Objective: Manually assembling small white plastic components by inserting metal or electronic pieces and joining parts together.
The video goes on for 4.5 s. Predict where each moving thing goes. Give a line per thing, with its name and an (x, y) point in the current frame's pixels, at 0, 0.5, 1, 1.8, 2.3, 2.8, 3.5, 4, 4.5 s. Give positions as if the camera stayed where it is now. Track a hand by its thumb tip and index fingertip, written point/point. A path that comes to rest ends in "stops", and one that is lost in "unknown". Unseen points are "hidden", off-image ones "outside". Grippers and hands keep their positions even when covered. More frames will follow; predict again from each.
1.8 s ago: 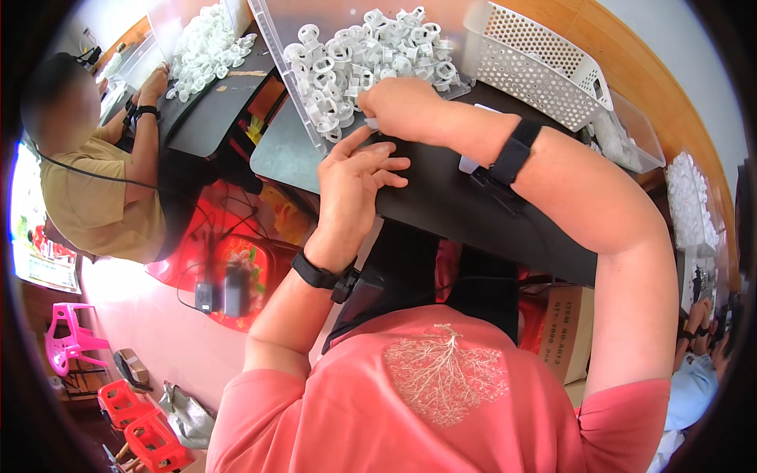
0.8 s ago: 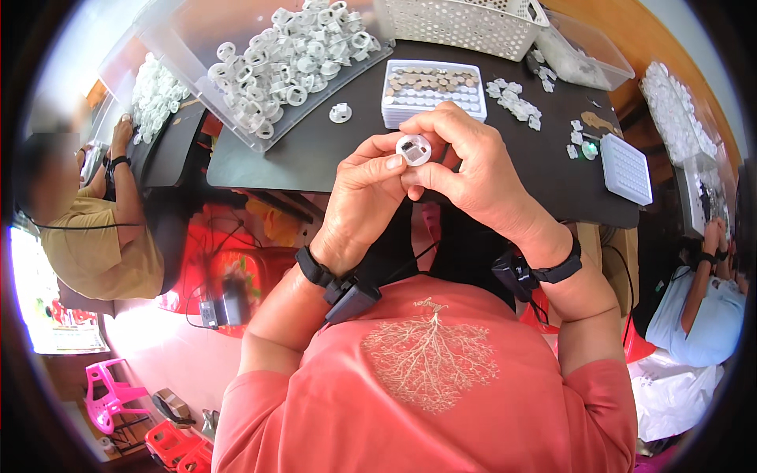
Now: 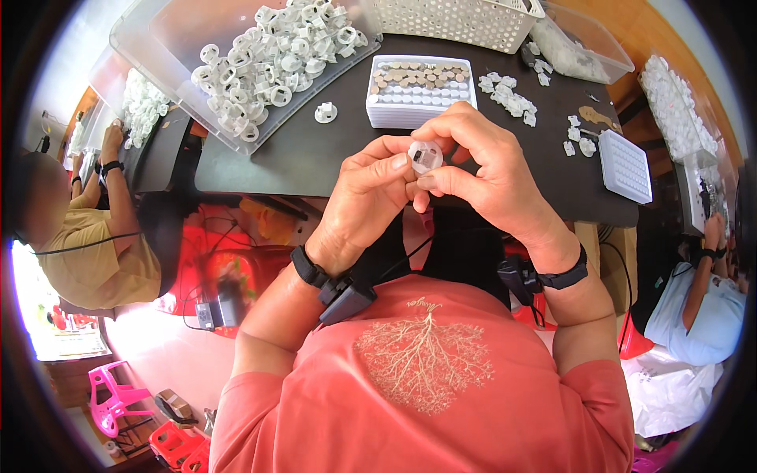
round white plastic housing: (425, 157) (378, 136) (367, 133) (369, 132) (364, 111) (378, 121) (382, 132) (383, 145) (389, 150)
silver button cell battery: hidden hidden hidden hidden hidden (360, 201) (387, 165) (386, 146) hidden
left hand: (402, 152)/(420, 144) (356, 137)/(377, 123) (345, 133)/(366, 120) (345, 126)/(369, 120) (346, 109)/(368, 105) (354, 119)/(378, 110) (359, 131)/(372, 118) (367, 143)/(381, 132) (378, 147)/(389, 136)
right hand: (434, 168)/(429, 144) (399, 119)/(396, 109) (389, 96)/(387, 96) (403, 103)/(397, 99) (361, 189)/(349, 183) (372, 201)/(364, 194) (393, 170)/(395, 159) (404, 144)/(398, 144) (395, 147)/(402, 147)

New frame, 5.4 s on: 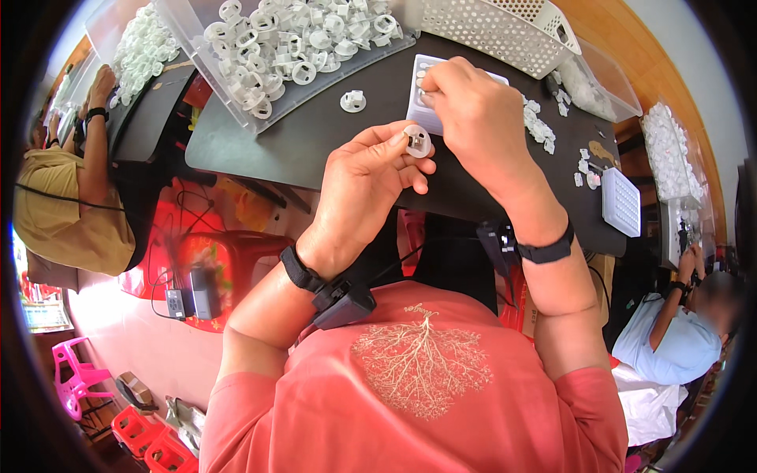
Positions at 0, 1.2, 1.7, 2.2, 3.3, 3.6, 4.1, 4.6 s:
round white plastic housing: (416, 141) (418, 145) (426, 151) (455, 160) (491, 175) (489, 176) stops
left hand: (397, 131)/(418, 128) (401, 132)/(421, 135) (414, 139)/(422, 141) (443, 149)/(452, 150) (486, 181)/(488, 162) (490, 187)/(492, 160) (491, 182)/(489, 160) (481, 175)/(481, 161)
right hand: (438, 97)/(437, 94) (434, 150)/(437, 148) (446, 155)/(443, 152) (464, 161)/(469, 166) (498, 175)/(499, 172) (501, 176)/(498, 177) (500, 178)/(503, 174) (492, 190)/(500, 180)

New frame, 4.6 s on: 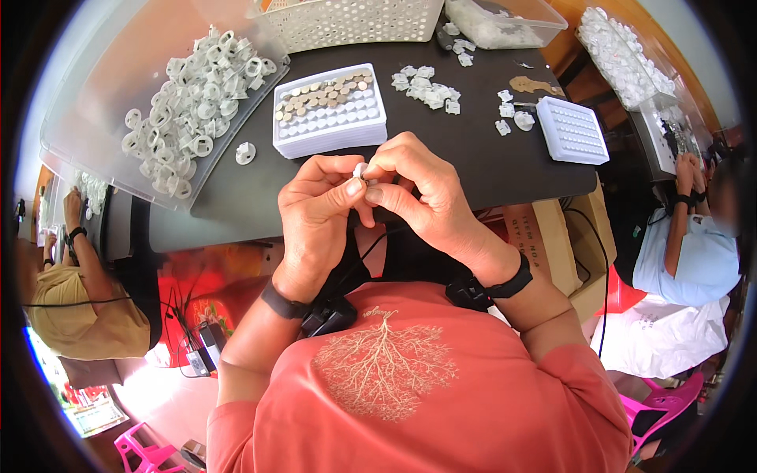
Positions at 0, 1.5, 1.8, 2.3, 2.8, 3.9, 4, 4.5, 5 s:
round white plastic housing: (361, 173) (360, 180) (352, 172) (346, 174) (344, 178) (350, 180) (351, 182) (352, 185) (349, 178)
small white plastic cover: (452, 106) (462, 137) (414, 147) (345, 176) (343, 181) (349, 183) (350, 185) (350, 189) (344, 184)
left hand: (357, 178)/(358, 162) (346, 182)/(355, 164) (332, 176)/(353, 157) (326, 177)/(349, 157) (327, 177)/(347, 159) (334, 178)/(350, 163) (334, 180)/(350, 165) (333, 181)/(350, 166) (324, 175)/(343, 160)
right hand: (374, 187)/(376, 175) (471, 139)/(471, 134) (426, 143)/(432, 143) (355, 169)/(368, 171) (355, 172)/(368, 177) (358, 173)/(363, 173) (360, 173)/(365, 174) (356, 177)/(365, 179) (351, 177)/(365, 177)

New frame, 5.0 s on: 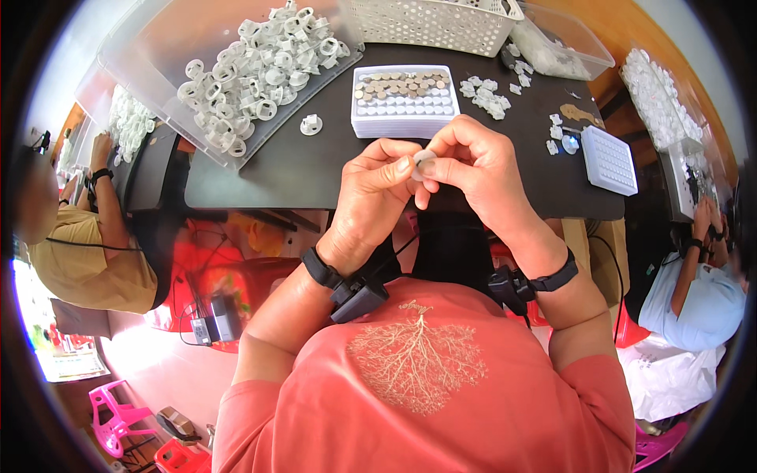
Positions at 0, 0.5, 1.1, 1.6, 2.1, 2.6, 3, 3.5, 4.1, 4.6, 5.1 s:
round white plastic housing: (422, 164) (412, 155) (413, 161) (425, 158) (433, 162) outside hidden hidden hidden hidden hidden
round white plastic housing: (311, 124) (311, 124) (311, 124) (311, 124) (311, 124) (311, 124) (308, 126) (314, 126) (393, 154) (416, 158) (419, 171)
left hand: (400, 156)/(416, 148) (390, 144)/(402, 151) (389, 144)/(401, 159) (401, 143)/(412, 151) (420, 158)/(425, 160) (344, 151)/(353, 137) (300, 155)/(300, 138) (292, 157)/(298, 137) (377, 155)/(383, 143) (392, 157)/(403, 150) (397, 161)/(421, 162)
right hand: (426, 163)/(438, 166) (420, 145)/(427, 151) (417, 159)/(429, 164) (421, 156)/(424, 149) (429, 164)/(434, 159) outside (314, 127)/(315, 113) (317, 122)/(318, 118) (407, 155)/(405, 149) (429, 148)/(427, 147) (424, 150)/(412, 137)

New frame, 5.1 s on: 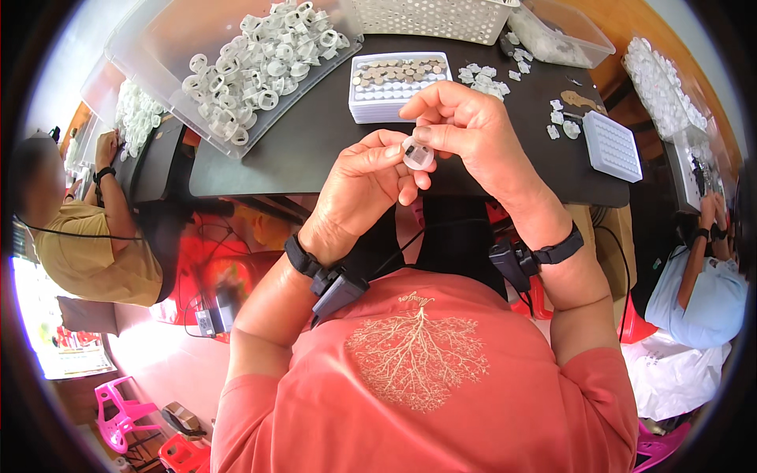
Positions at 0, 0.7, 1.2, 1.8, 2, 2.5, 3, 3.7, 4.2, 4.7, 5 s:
round white plastic housing: (416, 153) (422, 148) (407, 138) (366, 126) (365, 129) (361, 130) (365, 131) (364, 132) (368, 113) (371, 120) (370, 133)
silver button cell battery: hidden hidden hidden hidden hidden hidden hidden hidden hidden (355, 188) (383, 144)
left hand: (392, 142)/(418, 144) (396, 140)/(411, 139) (385, 135)/(398, 133) (348, 123)/(368, 121) (344, 124)/(369, 119) (341, 127)/(367, 119) (351, 132)/(372, 120) (346, 130)/(368, 119) (344, 112)/(367, 101) (348, 117)/(372, 109) (344, 129)/(365, 118)
right hand: (420, 131)/(407, 119) (427, 162)/(425, 137) (412, 153)/(403, 124) (386, 83)/(380, 76) (379, 77)/(377, 78) (374, 82)/(376, 80) (372, 83)/(372, 80) (379, 78)/(378, 75) (359, 179)/(357, 179) (363, 191)/(360, 182) (390, 147)/(393, 142)

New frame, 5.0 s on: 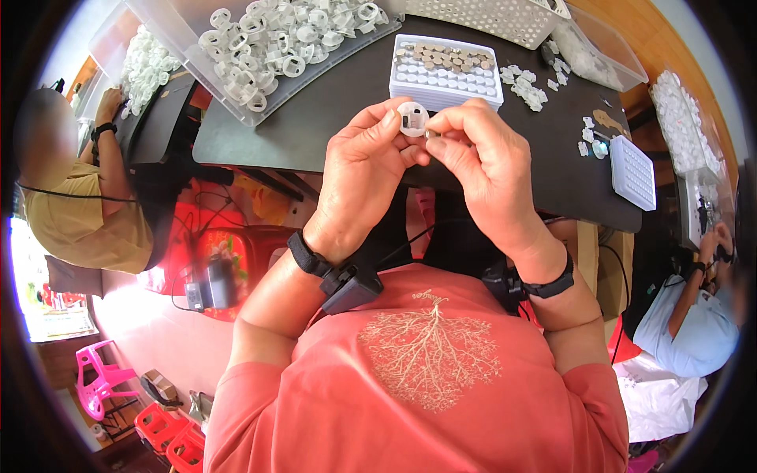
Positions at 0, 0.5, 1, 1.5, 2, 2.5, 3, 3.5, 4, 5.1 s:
round white plastic housing: (413, 119) (412, 125) (418, 134) (421, 132) (412, 121) (379, 100) (371, 71) (357, 74) (398, 82) (416, 113)
silver button cell battery: (428, 134) (413, 128) hidden hidden hidden hidden hidden hidden hidden hidden
silver button cell battery: hidden hidden hidden hidden hidden hidden hidden (402, 62) (381, 159) (417, 113)
left hand: (385, 110)/(406, 102) (392, 119)/(410, 114) (401, 124)/(416, 120) (409, 124)/(423, 120) (394, 110)/(411, 109) (359, 94)/(378, 87) (354, 64)/(367, 63) (342, 70)/(356, 64) (370, 74)/(399, 74) (395, 106)/(420, 103)
right hand: (434, 139)/(440, 134) (429, 128)/(430, 127) (428, 130)/(434, 128) (427, 126)/(434, 124) (415, 57)/(408, 51) (463, 38)/(459, 34) (415, 46)/(415, 44) (410, 63)/(411, 64) (390, 163)/(385, 155) (435, 118)/(433, 112)

